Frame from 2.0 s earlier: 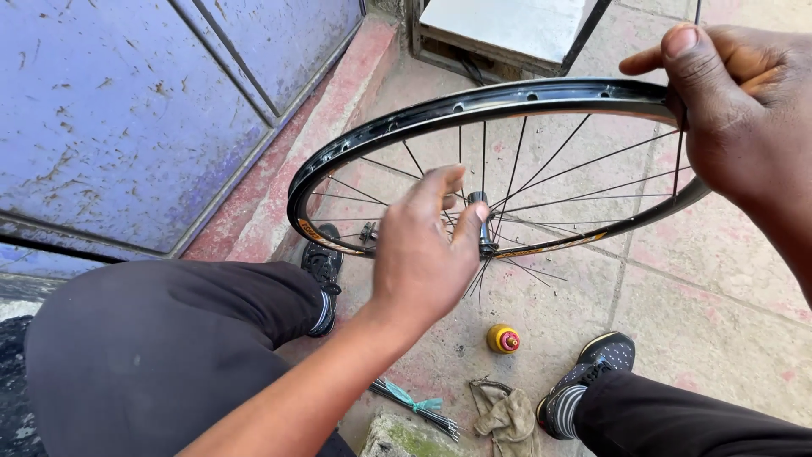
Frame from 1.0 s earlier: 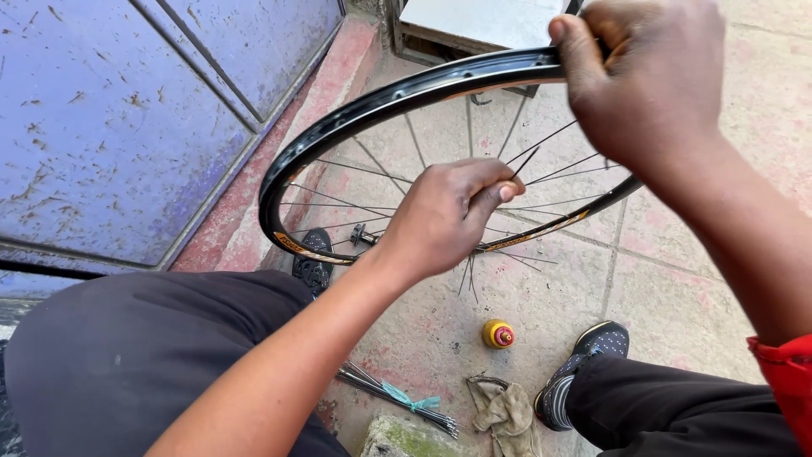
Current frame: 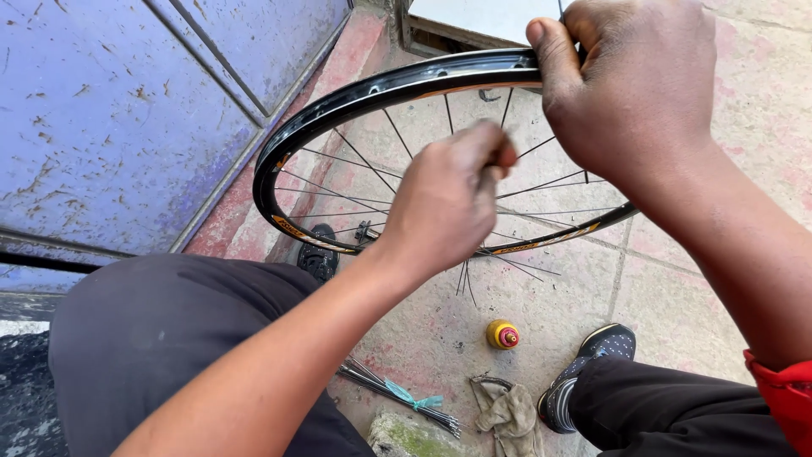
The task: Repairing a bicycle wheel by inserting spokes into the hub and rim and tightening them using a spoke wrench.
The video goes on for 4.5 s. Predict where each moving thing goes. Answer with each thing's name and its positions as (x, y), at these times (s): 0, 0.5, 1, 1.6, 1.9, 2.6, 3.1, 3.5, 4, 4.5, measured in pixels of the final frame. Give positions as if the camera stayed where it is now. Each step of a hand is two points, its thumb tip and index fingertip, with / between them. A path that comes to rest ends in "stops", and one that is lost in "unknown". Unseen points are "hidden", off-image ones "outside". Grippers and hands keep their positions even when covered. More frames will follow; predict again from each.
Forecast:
loose black spoke: (574, 76) (574, 67) (589, 60) hidden hidden hidden hidden hidden (557, 70) (591, 86)
left hand: (483, 167)/(507, 168) (450, 156)/(461, 138) (453, 156)/(466, 147) (471, 180)/(481, 148) (472, 155)/(456, 150) (467, 180)/(471, 158) (492, 183)/(463, 116) (506, 175)/(475, 126) (519, 162)/(518, 144) (516, 182)/(504, 99)
right hand: (544, 17)/(570, 78) (546, 14)/(570, 67) (563, 4)/(579, 62) (556, 3)/(577, 55) (557, 2)/(574, 45) outside/(569, 25) outside/(562, 11) outside/(561, 5) (548, 10)/(568, 53) (547, 25)/(529, 57)

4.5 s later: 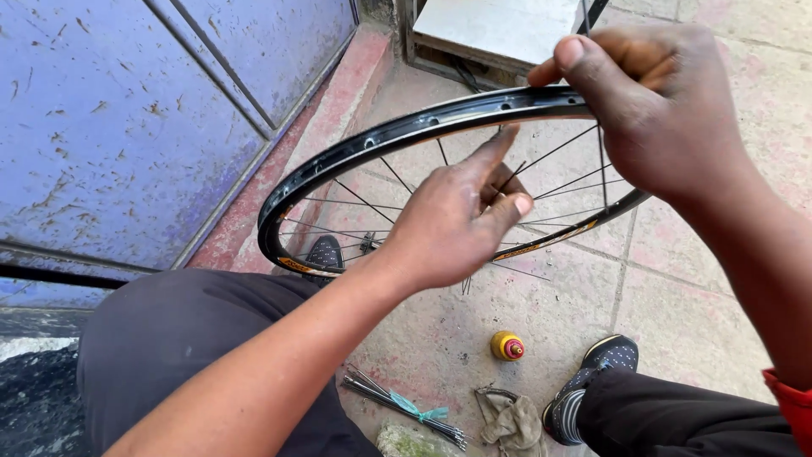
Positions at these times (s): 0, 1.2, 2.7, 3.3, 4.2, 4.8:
black bicycle wheel: (469, 184) (455, 183) (456, 141) (452, 143) (458, 182) (464, 177)
loose black spoke: (596, 108) (496, 288) (482, 306) (470, 310) (466, 312) (515, 311)
left hand: (523, 199)/(510, 118) (506, 226)/(519, 93) (500, 193)/(487, 65) (494, 194)/(491, 67) (507, 193)/(487, 91) (511, 204)/(519, 96)
right hand: (554, 51)/(535, 80) (473, 288)/(456, 305) (466, 364)/(468, 367) (457, 331)/(463, 337) (443, 359)/(450, 373) unknown

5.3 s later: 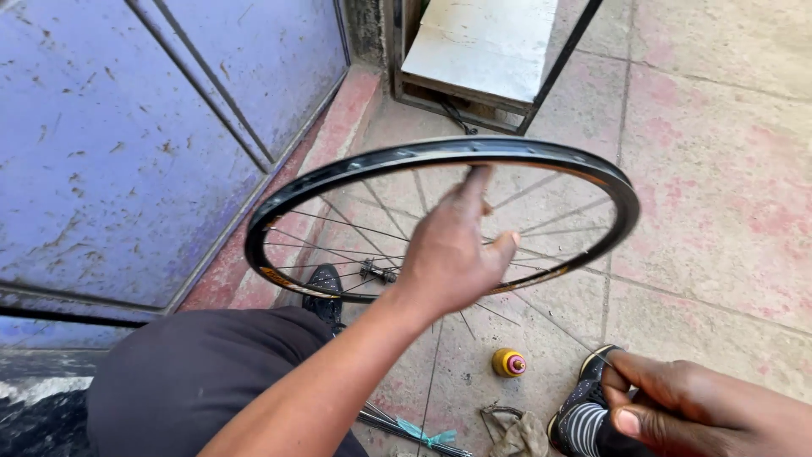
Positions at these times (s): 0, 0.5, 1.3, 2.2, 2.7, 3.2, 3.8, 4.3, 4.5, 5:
black bicycle wheel: (441, 222) (442, 217) (466, 216) (457, 198) (446, 211) (455, 201) (453, 210) (447, 210) (445, 215) (454, 223)
loose black spoke: (565, 330) (644, 168) (611, 243) hidden hidden (439, 381) (480, 336) (555, 257) (567, 225) (609, 118)
small silver spoke nipple: hidden (590, 268) hidden hidden hidden hidden hidden hidden hidden (557, 210)
left hand: (509, 234)/(483, 163) (523, 215)/(527, 181) (529, 219)/(518, 176) (529, 207)/(515, 154) (525, 210)/(509, 164) (525, 215)/(518, 163) (523, 208)/(524, 167) (515, 188)/(504, 152) (513, 189)/(502, 156) (551, 220)/(551, 205)
right hand: (612, 415)/(640, 428) (604, 276)/(595, 276) (604, 268)/(563, 299) (450, 430)/(449, 425) (476, 414)/(477, 413) (462, 407)/(466, 407) (555, 428)/(558, 427) (612, 346)/(615, 353) (741, 402)/(759, 394) (563, 214)/(563, 211)

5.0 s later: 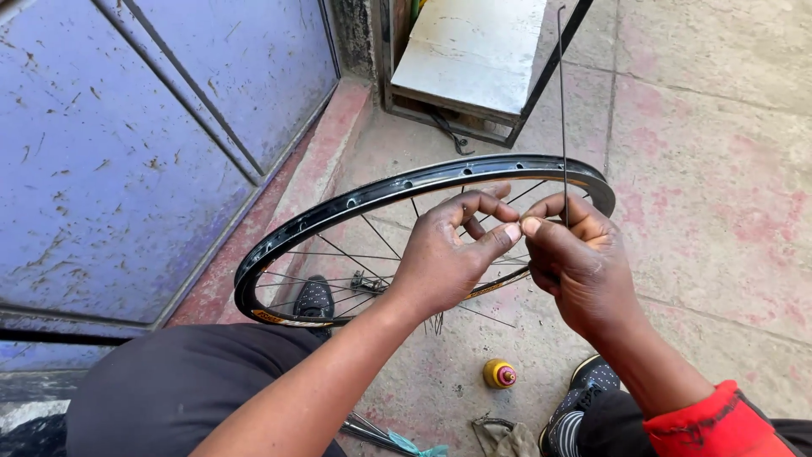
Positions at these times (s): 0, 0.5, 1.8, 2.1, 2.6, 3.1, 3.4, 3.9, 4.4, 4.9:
black bicycle wheel: (424, 241) (431, 236) (429, 234) (428, 234) (428, 232) (431, 231) (430, 232) (430, 232) (449, 254) (460, 264)
loose black spoke: (563, 133) (561, 152) (660, 228) (654, 233) (650, 253) (653, 256) (652, 252) (671, 218) (652, 138) (652, 173)
small silver spoke nipple: (521, 223) (518, 228) (509, 213) (507, 210) (506, 210) (510, 212) (510, 212) (542, 194) (530, 157) (544, 228)
left hand: (516, 233)/(515, 218) (514, 240)/(514, 227) (504, 216)/(506, 219) (503, 213)/(505, 218) (501, 216)/(504, 214) (509, 218)/(510, 207) (510, 216)/(513, 206) (504, 223)/(498, 181) (499, 256)/(509, 227) (510, 291)/(515, 268)
right hand: (528, 227)/(529, 223) (530, 227)/(525, 234) (609, 227)/(588, 215) (593, 227)/(585, 217) (603, 219)/(583, 242) (609, 215)/(575, 249) (612, 214)/(572, 241) (652, 198)/(625, 216) (663, 127)/(635, 137) (660, 154)/(643, 171)

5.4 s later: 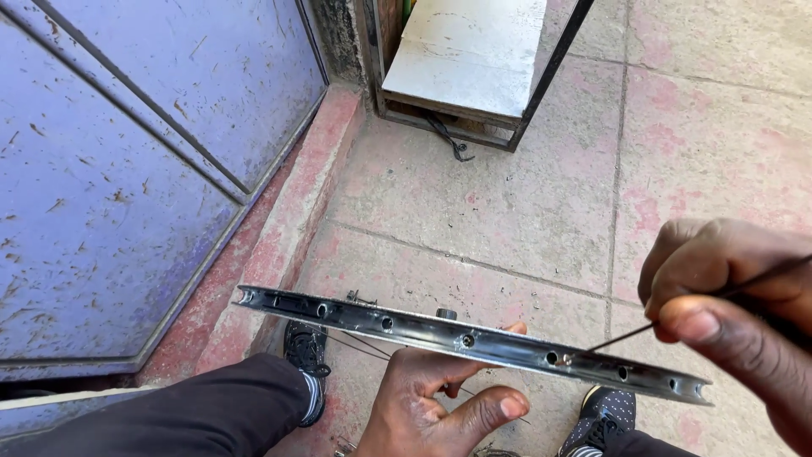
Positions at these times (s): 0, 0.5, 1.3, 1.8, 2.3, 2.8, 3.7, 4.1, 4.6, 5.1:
black bicycle wheel: (467, 343) (464, 354) (460, 331) (459, 325) (470, 302) (496, 284) (487, 273) stops
loose black spoke: (704, 301) (692, 344) (698, 334) (691, 270) (690, 177) (686, 136) (654, 137) stops
small silver spoke nipple: (568, 359) (557, 376) hidden hidden hidden hidden hidden hidden hidden hidden
left hand: (518, 412)/(520, 346) (518, 416)/(526, 358) (518, 393)/(518, 341) (509, 346)/(518, 322) (532, 290)/(527, 256) (500, 231)/(524, 227) (527, 237)/(542, 226) (522, 234)/(535, 219) stops
right hand: (665, 309)/(662, 333) (634, 356)/(642, 377) (594, 352)/(606, 365) (602, 287)/(588, 307) (617, 198)/(597, 224) (603, 166)/(598, 181) (605, 144)/(604, 165) (611, 141)/(603, 167) (614, 139)/(612, 157) (614, 140)/(612, 156)

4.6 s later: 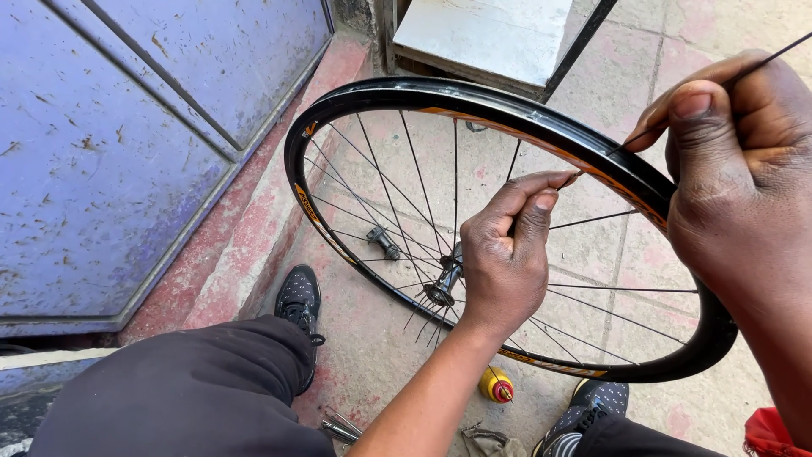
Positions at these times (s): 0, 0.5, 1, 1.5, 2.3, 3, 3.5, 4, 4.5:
loose black spoke: (726, 84) (729, 83) (728, 85) (729, 83) (730, 84) (732, 89) (717, 102) (714, 108) (717, 118)
left hand: (551, 196)/(569, 179) (553, 197)/(571, 180) (555, 199)/(573, 182) (555, 197)/(571, 179) (557, 198)/(574, 182) (559, 205)/(567, 191) (567, 204)/(564, 193) (573, 208)/(575, 201) (578, 205)/(585, 194)
right hand: (682, 83)/(674, 107) (682, 84)/(674, 106) (681, 87)/(678, 104) (682, 84)/(674, 109) (681, 86)/(672, 107) (676, 98)/(663, 126) (663, 112)/(654, 136) (673, 114)/(652, 144) (685, 124)/(670, 135)

